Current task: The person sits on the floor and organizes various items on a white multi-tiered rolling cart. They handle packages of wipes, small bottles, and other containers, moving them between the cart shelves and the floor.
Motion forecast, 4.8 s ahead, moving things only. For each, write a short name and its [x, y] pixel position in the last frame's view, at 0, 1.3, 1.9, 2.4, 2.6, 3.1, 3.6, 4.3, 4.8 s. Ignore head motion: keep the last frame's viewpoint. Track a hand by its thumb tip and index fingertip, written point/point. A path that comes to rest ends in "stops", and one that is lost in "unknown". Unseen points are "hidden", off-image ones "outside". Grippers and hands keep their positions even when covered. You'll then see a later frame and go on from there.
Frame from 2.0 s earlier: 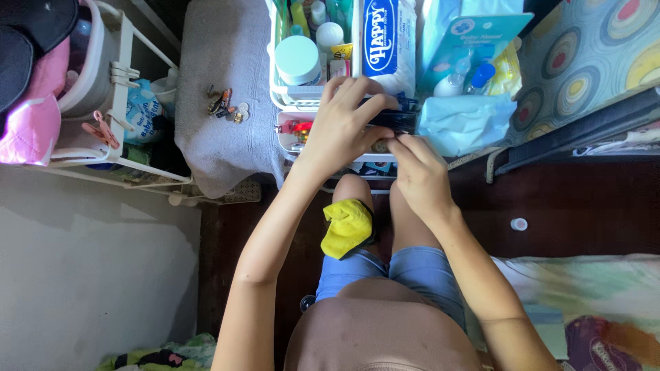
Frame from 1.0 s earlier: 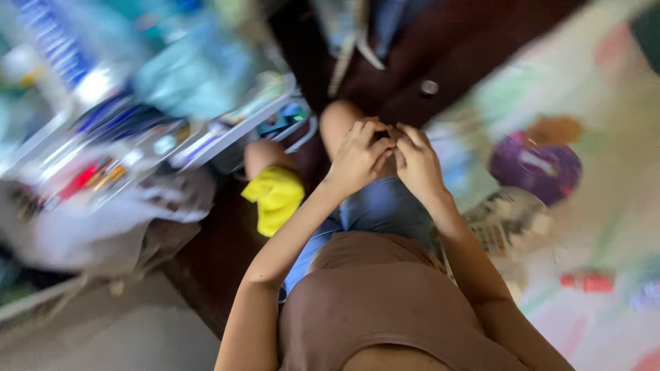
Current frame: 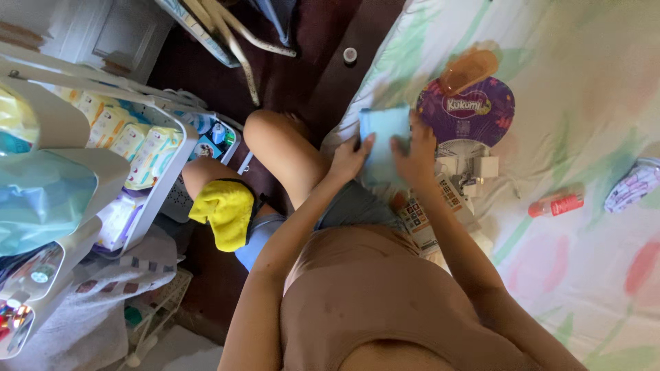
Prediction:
flat pale blue packet: [386, 144] [399, 84] stops
small white jar with pink label: [350, 56] [356, 95] [351, 98] [349, 98] [347, 89] [319, 111] [279, 146] [216, 202] [182, 207]
left hand: [374, 138]/[365, 146] [351, 96]/[347, 78] [338, 107]/[337, 95] [341, 88]/[342, 86] [342, 80]/[343, 79] [287, 86]/[292, 90] [235, 168]/[192, 155] [166, 261]/[126, 259] [149, 285]/[113, 274]
right hand: [394, 141]/[417, 114] [349, 91]/[364, 75] [344, 97]/[351, 78] [355, 78]/[344, 80] [357, 71]/[347, 74] [305, 89]/[301, 98] [228, 132]/[226, 143] [180, 212]/[185, 222] [137, 216]/[152, 233]

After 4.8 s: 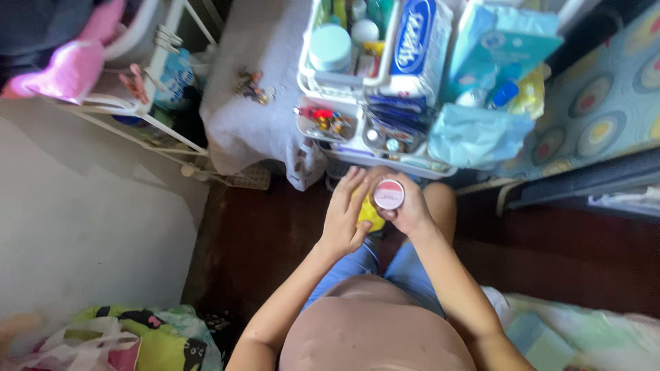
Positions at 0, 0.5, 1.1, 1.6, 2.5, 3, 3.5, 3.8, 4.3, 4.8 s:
yellow cloth with black trim: [369, 214] [336, 219] [339, 23] outside outside outside outside outside outside outside
small white jar with pink label: [389, 195] [379, 206] outside outside outside outside outside outside outside outside
left hand: [371, 220]/[366, 183] [371, 210]/[364, 193] outside outside outside outside outside outside outside outside
right hand: [394, 174]/[382, 189] [387, 182]/[379, 191] outside outside outside outside outside outside outside outside

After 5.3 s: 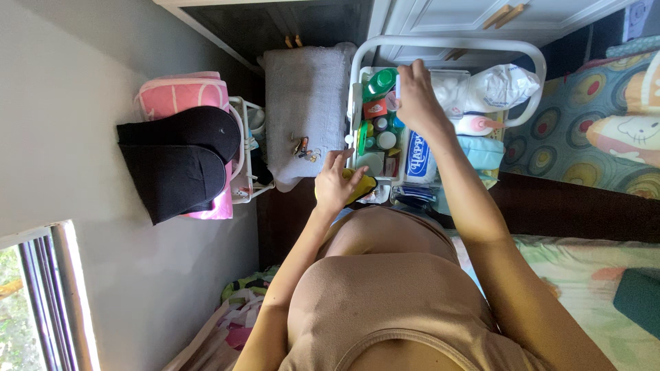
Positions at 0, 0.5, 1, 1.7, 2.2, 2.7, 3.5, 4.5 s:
yellow cloth with black trim: [359, 184] [361, 187] [362, 188] [367, 189] [416, 223] [450, 230] [467, 246] [436, 250]
crinkled light blue wipes pack: [467, 202] [467, 202] [467, 202] [467, 202] [467, 202] [483, 210] [508, 223] [456, 215]
left hand: [366, 168]/[350, 152] [366, 169]/[352, 154] [361, 165]/[352, 156] [351, 155]/[358, 153] [441, 206]/[446, 196] [481, 225]/[481, 205] [484, 233]/[482, 207] [450, 236]/[441, 221]
right hand: [402, 104]/[400, 73] [400, 97]/[402, 83] [408, 96]/[404, 86] [432, 101]/[431, 102] [480, 222]/[477, 202] [504, 224]/[506, 210] [555, 247]/[560, 236] [508, 202]/[508, 190]

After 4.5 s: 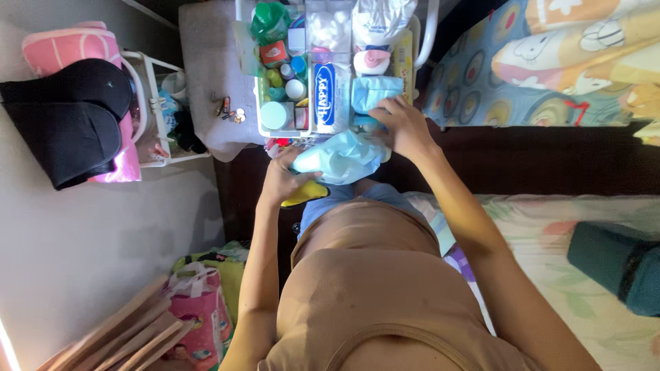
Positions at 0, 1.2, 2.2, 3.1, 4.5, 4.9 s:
yellow cloth with black trim: [306, 193] [382, 126] [387, 131] [301, 148] [256, 176] [252, 188]
crinkled light blue wipes pack: [342, 158] [427, 148] [435, 147] [297, 87] [219, 132] [227, 144]
teal baby nasal cleaner package: [367, 122] [441, 0] hidden [419, 24] stops
small clear bottle with blue cap: hidden hidden hidden hidden [316, 92] [254, 75]
left hand: [320, 176]/[310, 160] [418, 138]/[417, 125] [428, 141]/[429, 123] [288, 114]/[285, 103] [218, 164]/[224, 150] [213, 175]/[216, 162]
right hand: [379, 130]/[374, 115] outside [414, 2]/[419, 6] [378, 118]/[368, 107] [314, 93]/[316, 79] [256, 79]/[245, 65]

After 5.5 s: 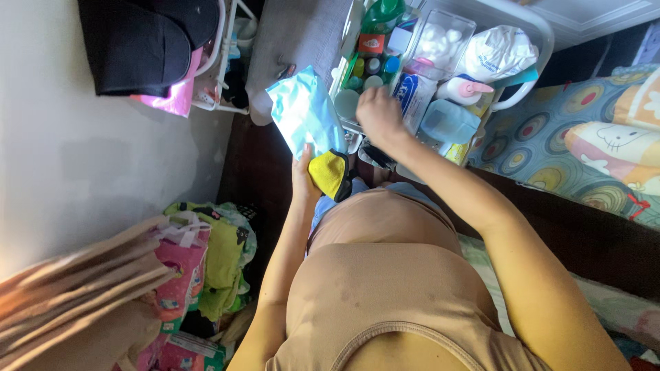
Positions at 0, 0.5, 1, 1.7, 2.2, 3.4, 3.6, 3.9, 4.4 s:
yellow cloth with black trim: [329, 173] [333, 168] [381, 179] [425, 206] [421, 216] [402, 212] [403, 212] [402, 213] [389, 199]
crinkled light blue wipes pack: [306, 113] [323, 102] [382, 104] [409, 121] [423, 150] [394, 136] [408, 148] [408, 161] [374, 123]
rectangular light blue wipes pack: [450, 123] [450, 123] [450, 137] [531, 192] [484, 186] [430, 145] [450, 148] [463, 139] [446, 143]
left hand: [307, 145]/[308, 132] [316, 137]/[319, 126] [380, 143]/[382, 129] [428, 166]/[434, 159] [435, 188]/[434, 173] [408, 172]/[420, 173] [419, 179]/[427, 173] [421, 190]/[423, 174] [394, 166]/[397, 157]
right hand: [374, 108]/[374, 96] [399, 108]/[394, 92] [462, 163]/[478, 126] [575, 225]/[600, 214] [514, 213]/[541, 191] [495, 185]/[499, 184] [508, 190]/[528, 170] [508, 193]/[534, 152] [502, 168]/[508, 140]

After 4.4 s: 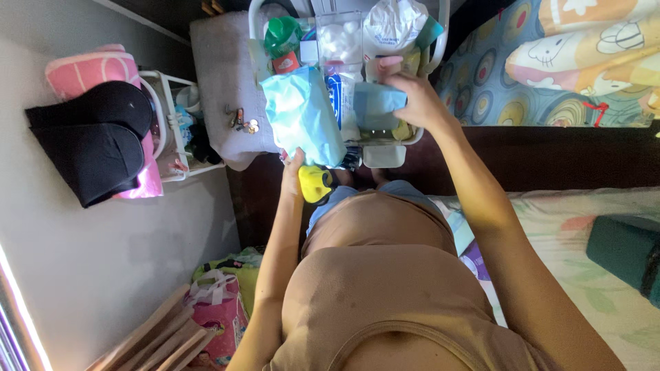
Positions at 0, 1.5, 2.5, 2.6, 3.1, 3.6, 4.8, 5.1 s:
yellow cloth with black trim: [315, 182] [353, 181] [368, 173] [367, 171] [343, 162] [316, 184] [197, 177] [198, 174]
crinkled light blue wipes pack: [303, 115] [398, 131] [380, 123] [383, 124] [361, 122] stops
left hand: [298, 150]/[307, 140] [373, 163]/[358, 127] [378, 138]/[359, 119] [367, 136]/[352, 121] [299, 150]/[308, 147] [259, 178]/[269, 166] [171, 157]/[179, 155] [179, 151]/[185, 148]
right hand: [395, 108]/[382, 80] [400, 139]/[406, 120] [391, 133]/[397, 113] [394, 132]/[402, 110] [348, 159]/[339, 133] [323, 173]/[314, 152] [173, 130]/[169, 127] [190, 132]/[180, 125]

